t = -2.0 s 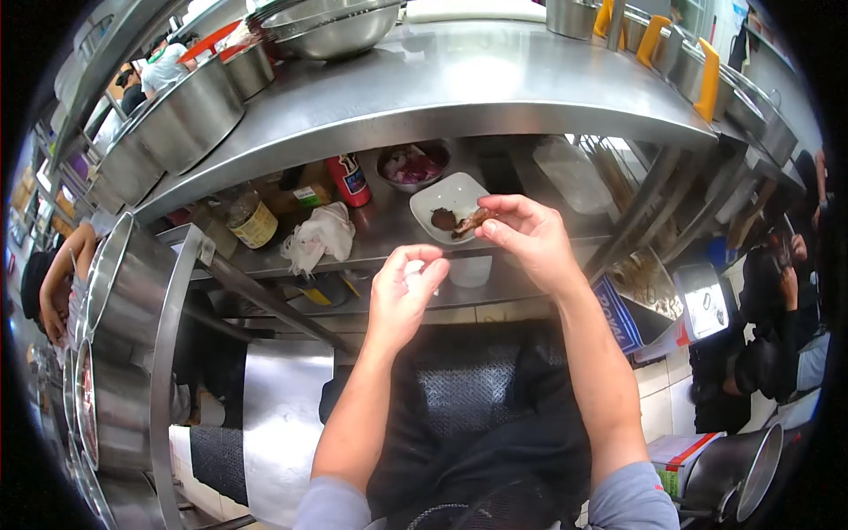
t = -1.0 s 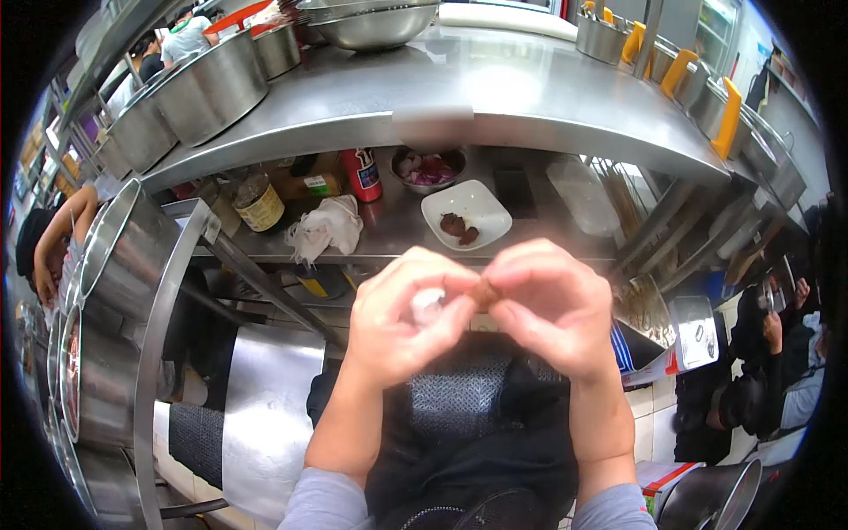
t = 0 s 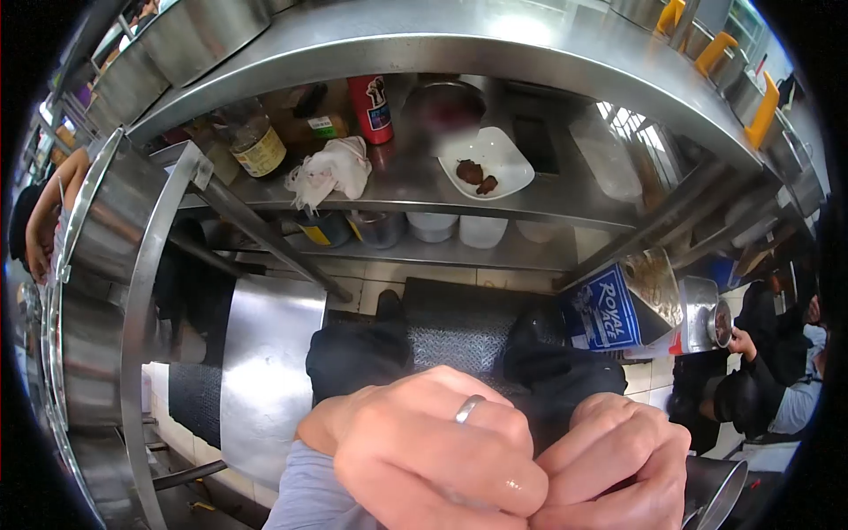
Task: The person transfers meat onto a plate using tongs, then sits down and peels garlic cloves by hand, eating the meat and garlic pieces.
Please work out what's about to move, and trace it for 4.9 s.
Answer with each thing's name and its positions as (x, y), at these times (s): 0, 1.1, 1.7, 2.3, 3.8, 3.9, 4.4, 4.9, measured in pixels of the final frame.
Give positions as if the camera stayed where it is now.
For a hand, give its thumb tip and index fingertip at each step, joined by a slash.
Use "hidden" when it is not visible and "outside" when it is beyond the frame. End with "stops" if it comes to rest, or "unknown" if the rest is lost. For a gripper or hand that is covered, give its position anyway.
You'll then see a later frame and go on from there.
crumpled white tissue: hidden (378, 204) (426, 208) (440, 201) (457, 223) (459, 227) (467, 226) (475, 230)
left hand: outside (391, 174)/(376, 157) (418, 201)/(426, 167) (440, 198)/(440, 196) (461, 220)/(465, 217) (461, 223)/(466, 224) (464, 226)/(463, 226) (472, 233)/(469, 220)
right hand: outside (659, 434)/(671, 405) (518, 211)/(512, 189) (459, 223)/(463, 205) (476, 232)/(469, 216) (475, 236)/(470, 219) (474, 240)/(481, 227) (484, 221)/(474, 227)

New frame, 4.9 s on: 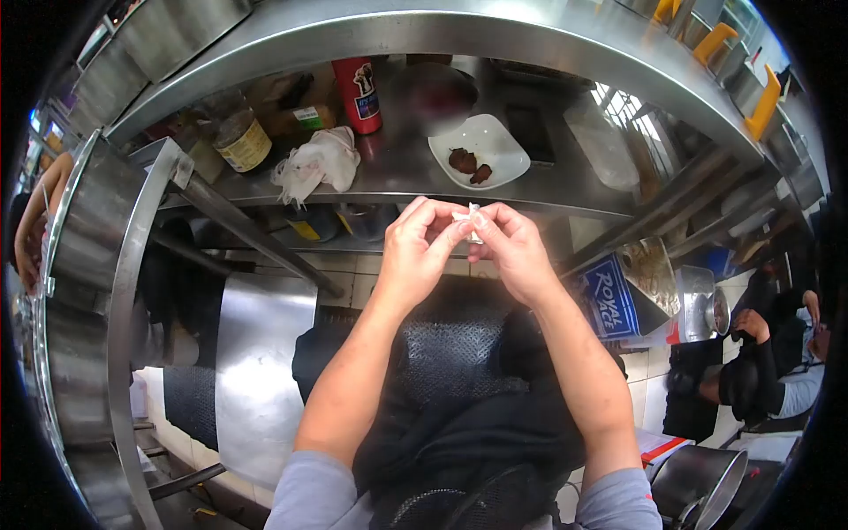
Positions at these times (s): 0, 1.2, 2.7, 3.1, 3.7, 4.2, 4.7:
left hand: (467, 225)/(463, 211) (467, 221)/(462, 217) (465, 227)/(457, 223) (483, 232)/(472, 203) (466, 219)/(470, 213) (463, 216)/(458, 212) (458, 218)/(457, 215)
right hand: (479, 212)/(468, 218) (481, 216)/(478, 209) (481, 222)/(479, 220) (486, 219)/(480, 213) (475, 222)/(475, 219) (471, 229)/(475, 222) (480, 228)/(476, 223)

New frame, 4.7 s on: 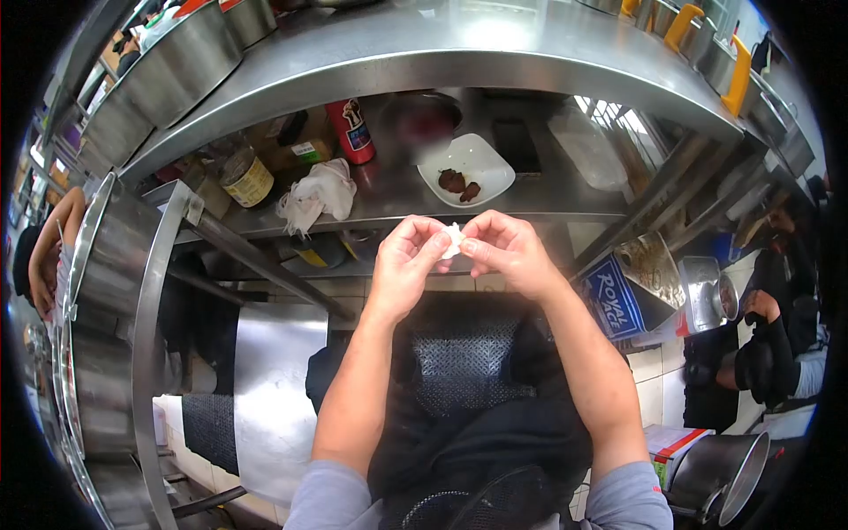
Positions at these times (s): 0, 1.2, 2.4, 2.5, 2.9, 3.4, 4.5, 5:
crumpled white tissue: (452, 240) (442, 234) (360, 205) (344, 215) (365, 207) (396, 230) (412, 232) (414, 236)
left hand: (444, 235)/(444, 232) (445, 233)/(442, 226) (362, 210)/(353, 213) (339, 209)/(331, 212) (364, 209)/(355, 211) (398, 234)/(385, 232) (410, 235)/(397, 231) (413, 237)/(400, 235)
right hand: (464, 242)/(462, 238) (457, 250)/(457, 240) (488, 241)/(484, 236) (502, 236)/(500, 234) (505, 195)/(500, 188) (477, 188)/(468, 176) (471, 247)/(465, 220) outside/(497, 526)

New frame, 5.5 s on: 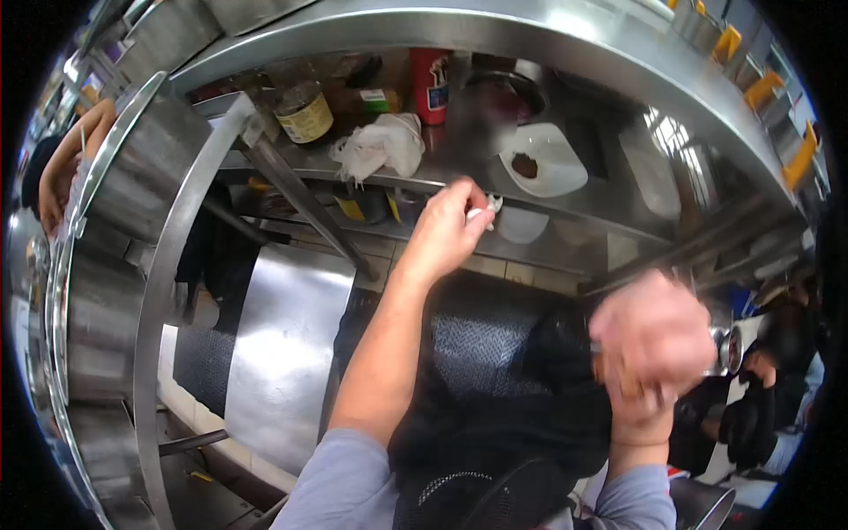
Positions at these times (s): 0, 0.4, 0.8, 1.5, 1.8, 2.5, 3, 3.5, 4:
crumpled white tissue: (488, 209) (489, 207) (488, 206) (487, 214) (486, 217) (405, 247) (272, 484) (286, 490) (282, 518)
small chunk of brown meat: (599, 367) (571, 158) (542, 153) stops
left hand: (490, 213)/(477, 205) (491, 210)/(477, 204) (488, 209)/(476, 203) (493, 207)/(481, 200) (482, 200)/(472, 193) (411, 244)/(396, 242) (255, 480)/(251, 468) (252, 492)/(274, 481) (255, 519)/(271, 509)
right hand: (610, 364)/(616, 362) (568, 165)/(575, 153) (609, 150)/(606, 166) (561, 254)/(569, 254) (547, 259)/(547, 264) (480, 261)/(489, 262) outside unknown

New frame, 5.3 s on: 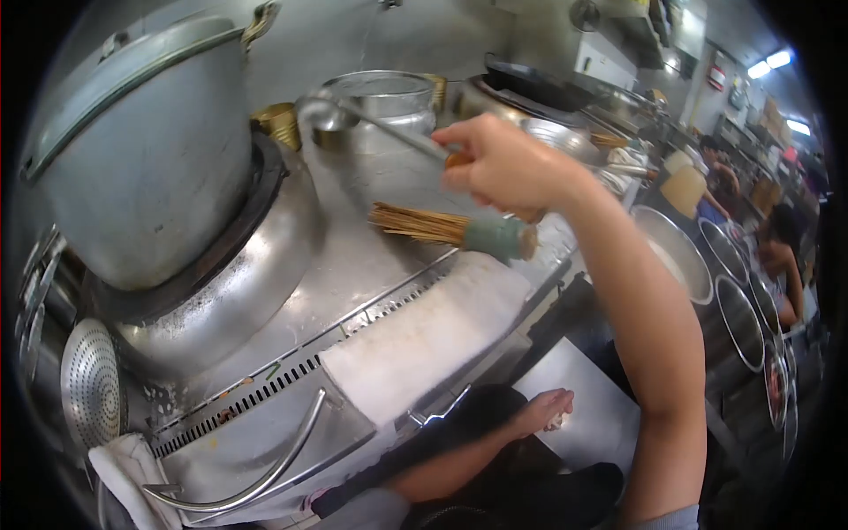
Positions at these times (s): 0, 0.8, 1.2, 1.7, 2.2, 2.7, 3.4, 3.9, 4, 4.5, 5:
crumpled white tissue: (558, 420) (614, 493) (635, 519) outside outside outside outside outside outside outside outside
steel ladle with wooden handle: (411, 139) (634, 471) hidden hidden hidden hidden hidden hidden hidden hidden hidden
left hand: (568, 393)/(566, 411) (610, 451)/(615, 451) (659, 510)/(647, 517) outside unknown
right hand: (455, 181)/(446, 143) (668, 463)/(672, 465) outside unknown

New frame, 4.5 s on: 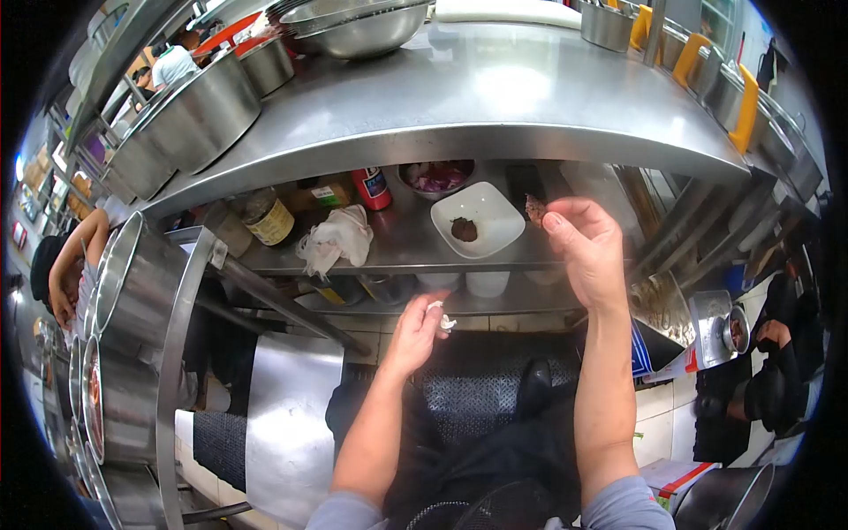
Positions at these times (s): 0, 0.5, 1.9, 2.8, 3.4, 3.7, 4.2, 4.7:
small chunk of brown meat: (535, 209) (568, 231) (611, 362) (559, 342) (544, 339) (545, 339) (541, 363) (583, 456)
left hand: (439, 306)/(444, 295) (443, 303)/(435, 291) (446, 301)/(441, 297) (446, 305)/(438, 302) (440, 304)/(431, 302) stops
right hand: (551, 219)/(551, 207) (583, 245)/(587, 223) (610, 367)/(625, 328) (575, 344)/(590, 310) (567, 340)/(583, 304) (570, 331)/(585, 303) (560, 355)/(584, 329) (586, 424)/(603, 416)

